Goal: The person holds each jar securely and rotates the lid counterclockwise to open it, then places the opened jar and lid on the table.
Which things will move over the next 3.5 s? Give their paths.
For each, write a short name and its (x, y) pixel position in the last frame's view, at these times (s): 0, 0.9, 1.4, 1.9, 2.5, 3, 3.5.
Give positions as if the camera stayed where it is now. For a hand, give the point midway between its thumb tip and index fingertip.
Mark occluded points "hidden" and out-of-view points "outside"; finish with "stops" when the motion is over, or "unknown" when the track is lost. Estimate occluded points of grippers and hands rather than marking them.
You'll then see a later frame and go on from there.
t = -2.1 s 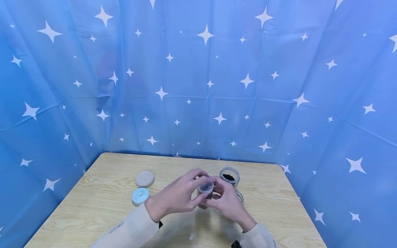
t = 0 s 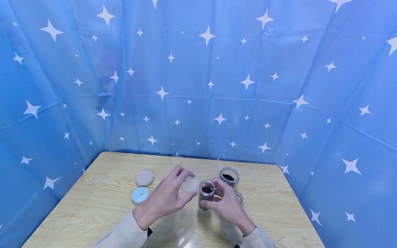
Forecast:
translucent round lid: (189, 184) (158, 203) (146, 213) (144, 215) hidden hidden hidden
left hand: (201, 186) (167, 205) (153, 216) (151, 220) (165, 204) (175, 198) (175, 196)

